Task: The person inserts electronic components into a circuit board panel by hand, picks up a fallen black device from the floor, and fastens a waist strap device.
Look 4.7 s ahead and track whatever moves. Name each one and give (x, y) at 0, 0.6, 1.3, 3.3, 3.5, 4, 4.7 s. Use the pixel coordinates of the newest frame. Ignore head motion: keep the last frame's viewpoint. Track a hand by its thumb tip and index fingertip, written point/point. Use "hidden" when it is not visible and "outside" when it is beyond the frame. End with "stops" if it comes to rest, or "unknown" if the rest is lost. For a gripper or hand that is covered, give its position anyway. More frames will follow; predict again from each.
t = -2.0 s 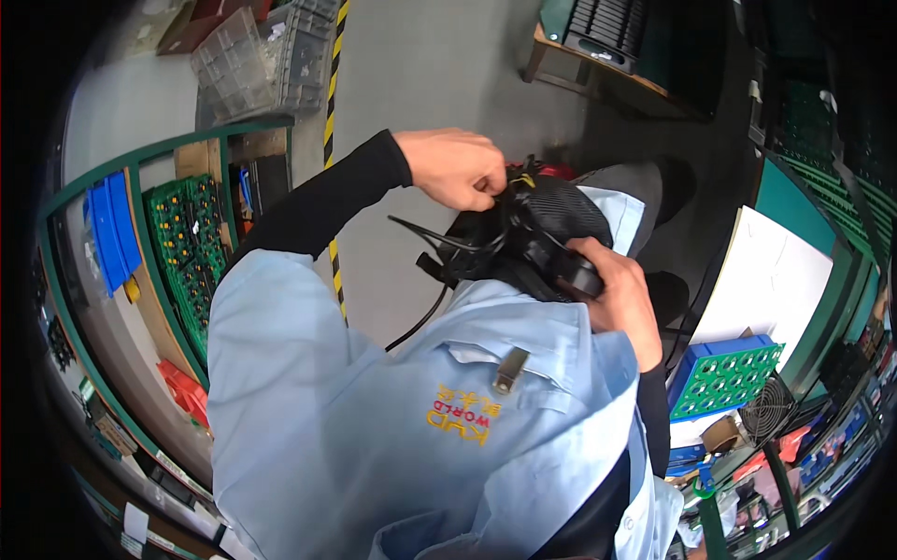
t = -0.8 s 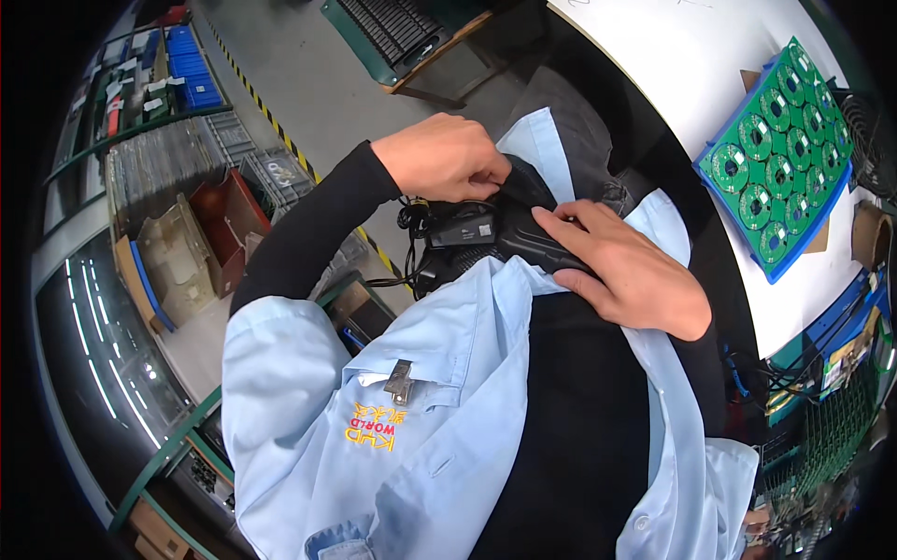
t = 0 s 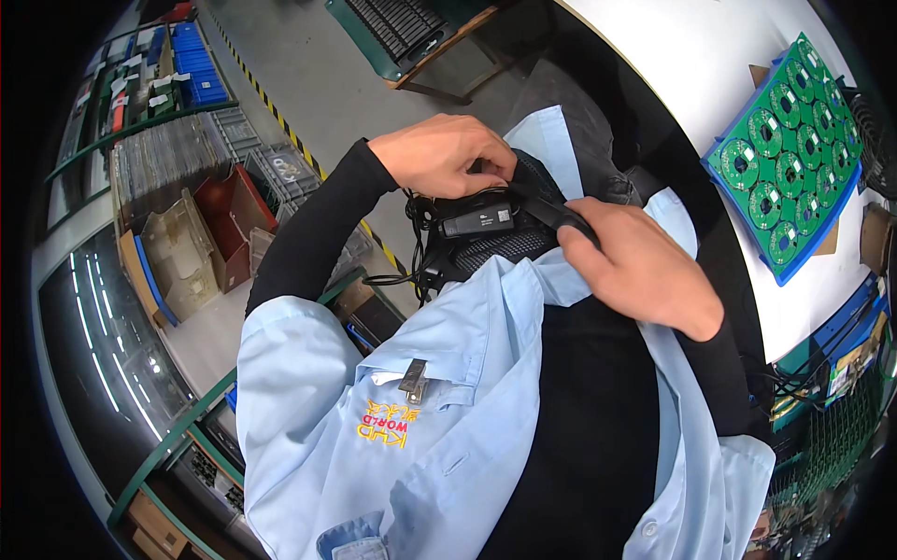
black handheld device: (559, 218) (524, 209) (537, 212) (502, 225) (505, 230) (505, 232) (502, 241)
left hand: (495, 183)/(493, 180) (494, 185)/(493, 179) (475, 220)/(488, 226) (478, 188)/(477, 178) (476, 190)/(474, 181) (479, 206)/(478, 197) (496, 189)/(515, 185)
right hand: (570, 231)/(588, 238) (524, 239)/(552, 237) (542, 232)/(553, 205) (509, 254)/(519, 227) (509, 256)/(528, 217) (512, 262)/(533, 205) (516, 272)/(522, 202)

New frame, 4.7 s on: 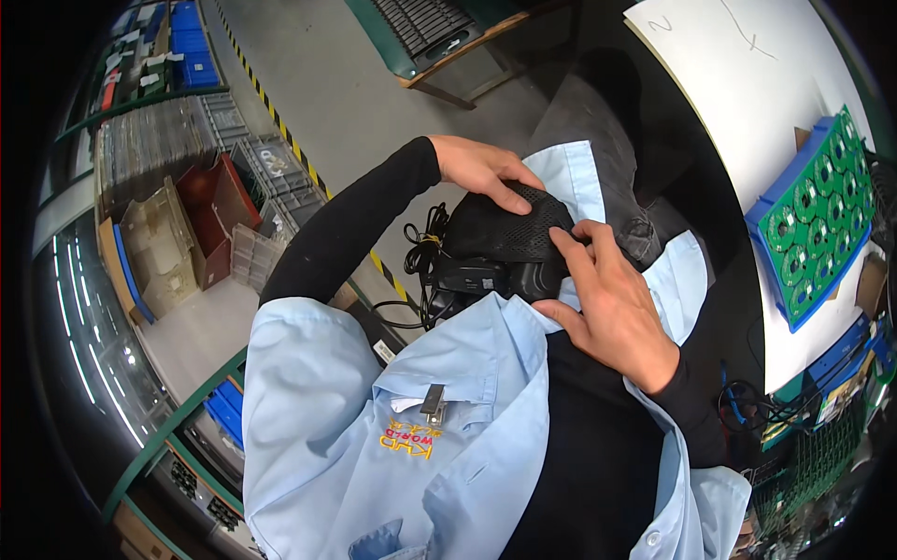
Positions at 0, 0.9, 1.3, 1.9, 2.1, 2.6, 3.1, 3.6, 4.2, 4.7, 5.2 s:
black handheld device: (537, 276) (524, 283) (532, 273) (529, 281) (529, 276) (525, 274) (519, 285) (512, 280) (506, 259) hidden hidden
left hand: (526, 214)/(542, 210) (527, 205)/(527, 210) (536, 198)/(541, 205) (528, 197)/(535, 198) (530, 197)/(538, 196) (495, 242)/(483, 221) (486, 239)/(476, 225) (481, 233)/(467, 224) (490, 229)/(476, 224) (470, 239)/(461, 233) (462, 253)/(455, 244)
right hand: (549, 308)/(562, 236) (538, 306)/(533, 235) (539, 301)/(536, 232) (533, 307)/(536, 238) (535, 304)/(539, 236) (536, 303)/(559, 261) (531, 310)/(530, 267) (530, 295)/(517, 254) (504, 287)/(529, 237) (487, 278)/(515, 235) (500, 286)/(520, 250)

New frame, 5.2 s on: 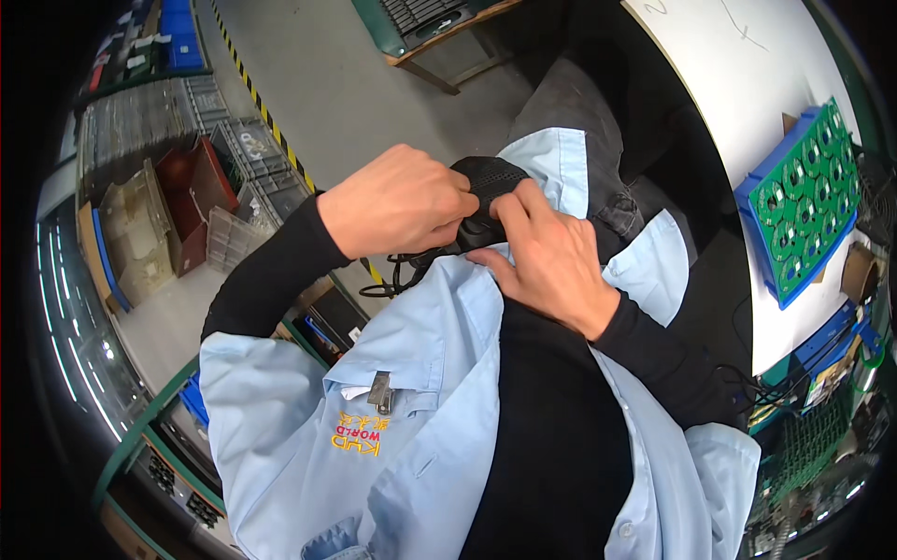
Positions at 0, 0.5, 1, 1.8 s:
left hand: (446, 221)/(439, 211) (441, 224)/(427, 202) (425, 235)/(409, 221) (437, 235)/(426, 219)
right hand: (484, 257)/(506, 219) (516, 252)/(554, 225) (490, 240)/(492, 224) (497, 244)/(500, 239)

